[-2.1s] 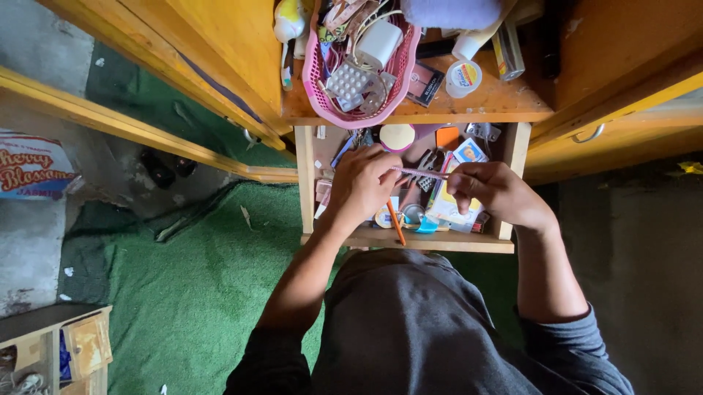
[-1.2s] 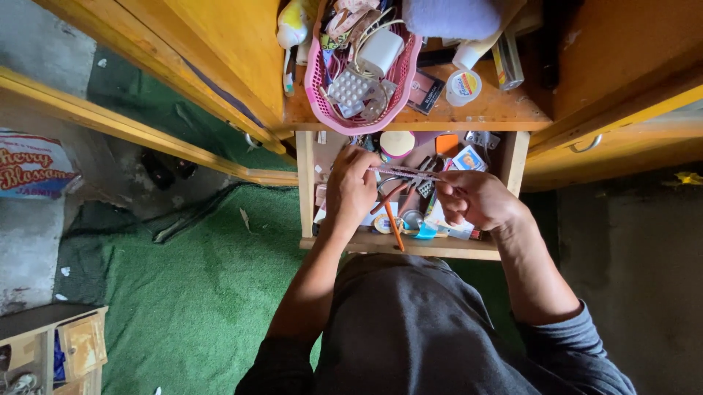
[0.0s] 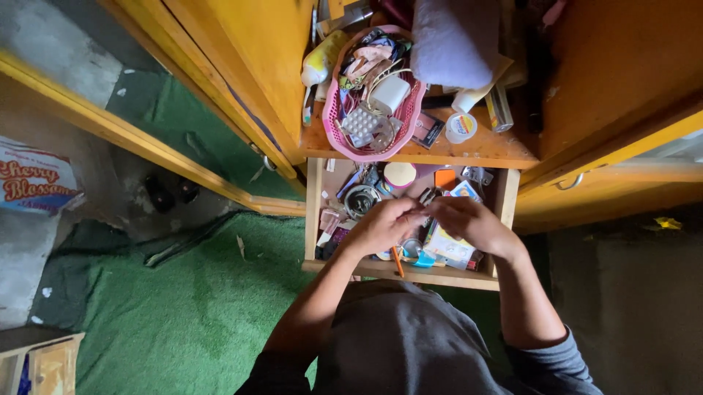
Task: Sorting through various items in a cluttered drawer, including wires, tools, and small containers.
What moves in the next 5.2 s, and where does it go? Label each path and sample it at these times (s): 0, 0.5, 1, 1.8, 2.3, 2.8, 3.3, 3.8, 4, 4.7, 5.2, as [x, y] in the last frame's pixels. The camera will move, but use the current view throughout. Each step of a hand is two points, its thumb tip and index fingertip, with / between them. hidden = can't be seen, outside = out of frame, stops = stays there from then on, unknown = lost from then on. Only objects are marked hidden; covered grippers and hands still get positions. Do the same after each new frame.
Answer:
pink elastic hair tie: [423, 211] [419, 193] [395, 212] [388, 210] [384, 217] [392, 191] [404, 131] [415, 46] [411, 47] hidden hidden
lavender soft pouch: [455, 42] [455, 42] [455, 42] [455, 42] [455, 42] [455, 42] [455, 42] [455, 42] [455, 42] [464, 38] [470, 59]
left hand: [424, 218]/[427, 217] [405, 175]/[418, 181] [379, 172]/[388, 182] [373, 177]/[382, 178] [361, 179]/[367, 168] [372, 183]/[380, 179] [400, 143]/[398, 160] [416, 61]/[414, 63] [406, 52]/[405, 50] [421, 71]/[423, 70] [419, 96]/[422, 101]
right hand: [436, 205]/[433, 232] [419, 205]/[410, 215] [395, 216]/[390, 227] [400, 225]/[397, 209] [381, 235]/[380, 230] [403, 212]/[403, 209] [409, 203]/[411, 187] [426, 165]/[423, 148] [437, 92]/[431, 79] [461, 67]/[462, 50] [466, 166]/[463, 161]

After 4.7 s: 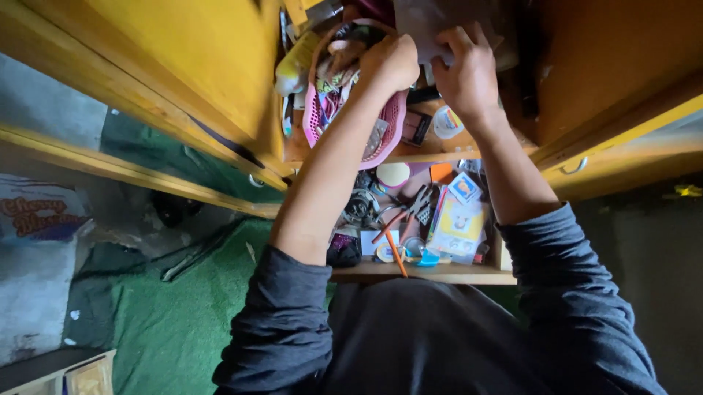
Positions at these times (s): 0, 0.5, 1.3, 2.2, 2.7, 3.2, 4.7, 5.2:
red-handled pliers: [410, 212] [410, 212] [420, 208] [504, 178] [529, 152] [520, 141] [515, 138] [515, 138]
yellow and white card packet: [457, 225] [457, 225] [457, 225] [457, 225] [457, 225] [457, 225] [453, 225] [410, 213]
lavender soft pouch: [442, 26] [452, 58] stops
left hand: [402, 64]/[404, 63] [398, 98]/[402, 104] [410, 216]/[407, 215] [494, 196]/[490, 199] [467, 196]/[480, 189] [420, 214]/[430, 208] [430, 224]/[427, 223] [393, 212]/[392, 211]
right hand: [443, 58]/[441, 40] [457, 168]/[453, 163] [430, 236]/[431, 225] [483, 217]/[500, 180] [516, 177]/[529, 155] [504, 162]/[526, 146] [467, 231]/[481, 219] [461, 205]/[469, 188]

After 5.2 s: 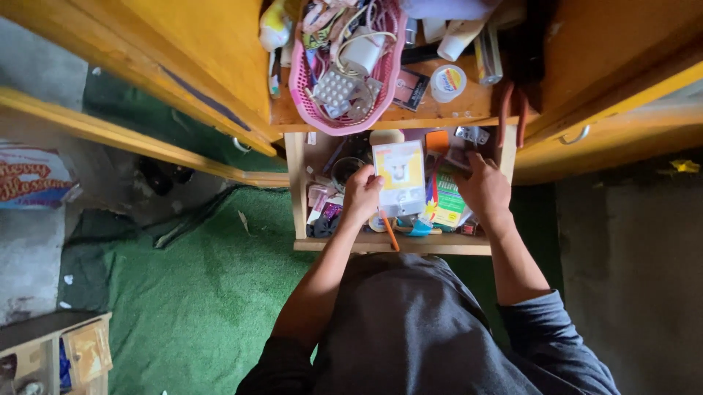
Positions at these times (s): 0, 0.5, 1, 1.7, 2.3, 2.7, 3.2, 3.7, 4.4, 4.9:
yellow and white card packet: [400, 178] [399, 194] [440, 204] [498, 217] [456, 189] [424, 187] [437, 194] [450, 185] [432, 190] hidden
small blue-bordered photo card: [459, 157] [437, 180] [462, 201] [507, 218] [478, 200] [439, 197] [426, 204] [451, 186] [438, 186] hidden
green Filipino dictionary: [448, 200] [448, 200] [448, 200] [470, 183] [404, 180] [392, 182] [404, 176] [368, 183] [404, 197] [393, 197]
left hand: [384, 180]/[384, 179] [385, 179]/[392, 178] [428, 175]/[436, 176] [447, 187]/[433, 180] [396, 189]/[386, 177] [411, 199]/[395, 181] [416, 193]/[400, 174] [367, 185]/[360, 171] [389, 176]/[390, 179] [389, 185]/[378, 180]
right hand: [455, 173]/[464, 156] [454, 190]/[440, 157] [460, 196]/[464, 181] [501, 216]/[503, 205] [482, 190]/[481, 188] [445, 196]/[443, 201] [443, 199]/[486, 182] [450, 185]/[456, 188] [440, 189]/[427, 202] [394, 209]/[396, 202]

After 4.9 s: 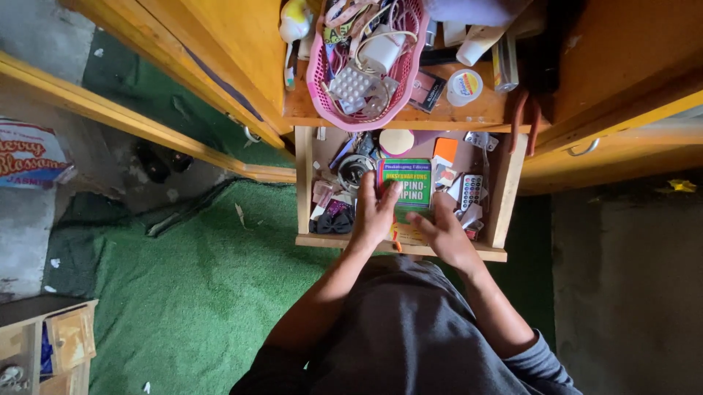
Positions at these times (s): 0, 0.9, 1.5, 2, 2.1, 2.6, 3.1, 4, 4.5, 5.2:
green Filipino dictionary: [404, 194] [368, 54] stops
orange toothbrush: [397, 240] [397, 240] [397, 240] [366, 200] [356, 196] [321, 27] [326, 34] [326, 49] stops
small remote control: [471, 192] [471, 192] [471, 192] [471, 192] [471, 192] [471, 192] [464, 181] [443, 176] [430, 129] [398, 73]
left hand: [399, 183]/[388, 178] [356, 57]/[347, 26] [377, 162]/[382, 166] [383, 207]/[377, 212] [372, 203]/[367, 206] [331, 33]/[320, 35] [333, 45]/[321, 55] [436, 207]/[441, 189] [420, 137]/[415, 145] [418, 132]/[417, 131]
right hand: [404, 207]/[405, 200] [444, 189]/[435, 180] [436, 208]/[431, 202] [379, 226]/[382, 224] [381, 227]/[380, 222] [402, 219]/[402, 217] [466, 189]/[471, 167] [464, 183]/[462, 181] [475, 164]/[492, 144] [438, 177]/[447, 169]

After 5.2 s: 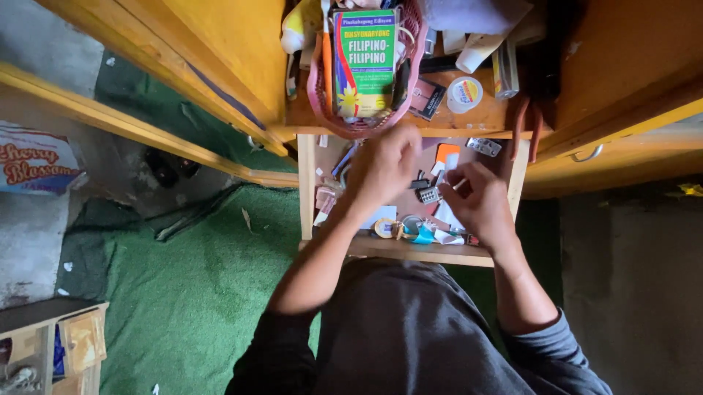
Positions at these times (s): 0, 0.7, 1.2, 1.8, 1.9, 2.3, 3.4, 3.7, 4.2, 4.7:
orange toothbrush: [327, 59] [309, 49] [312, 50] [309, 71] stops
round metal disc with black underside: [357, 179] [357, 179] [357, 179] [362, 177] [360, 177] [359, 178] [386, 188] [407, 180] [403, 186] [401, 196]
left hand: [420, 143]/[419, 142] [326, 75]/[323, 73] [332, 81]/[324, 77] [366, 193]/[362, 173] [366, 191]/[357, 170] [363, 187]/[353, 179] [378, 196]/[378, 178] [371, 180]/[377, 176] [384, 188]/[383, 183] [382, 176]/[387, 170]
right hand: [442, 187]/[451, 178] [375, 172]/[375, 164] [405, 180]/[399, 174] [437, 203]/[435, 195] [432, 205]/[427, 198] [431, 199]/[426, 192] [404, 189]/[397, 188] [422, 182]/[418, 180] [417, 189]/[416, 187] [413, 206]/[410, 209]

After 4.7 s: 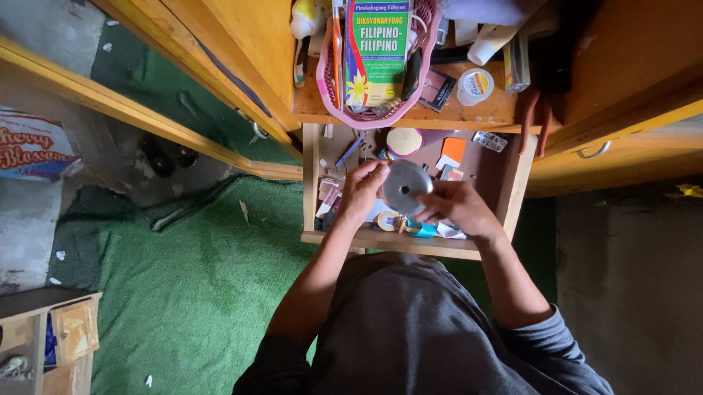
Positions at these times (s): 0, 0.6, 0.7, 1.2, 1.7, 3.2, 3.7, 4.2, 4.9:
round metal disc with black underside: [406, 188] [427, 176] [426, 178] [448, 141] [425, 81] [433, 75] stops
pink plastic basket: [377, 59] [377, 59] [377, 59] [380, 54] [366, 13] [363, 50] stops
pink lip gloss tube with white cap: [327, 202] [327, 202] [327, 202] [327, 202] hidden [333, 179] [332, 179] [365, 161] [319, 97]
white rectangular card: [379, 211] [379, 211] [379, 211] [379, 211] [379, 211] [379, 211] [377, 207] [398, 188] [393, 189]
left hand: [389, 167]/[393, 161] [426, 186]/[415, 170] [435, 184]/[416, 165] [382, 123]/[383, 123] [344, 78]/[343, 81] [344, 207]/[338, 188] [339, 187]/[340, 175] [355, 167]/[357, 167] [326, 115]/[314, 105]
right hand: [420, 198]/[416, 201] [432, 190]/[432, 197] [433, 190]/[437, 200] [461, 150]/[462, 161] [430, 106]/[444, 105] [381, 213]/[381, 193] [381, 200]/[386, 193] [416, 175]/[414, 169] [402, 182]/[398, 174]

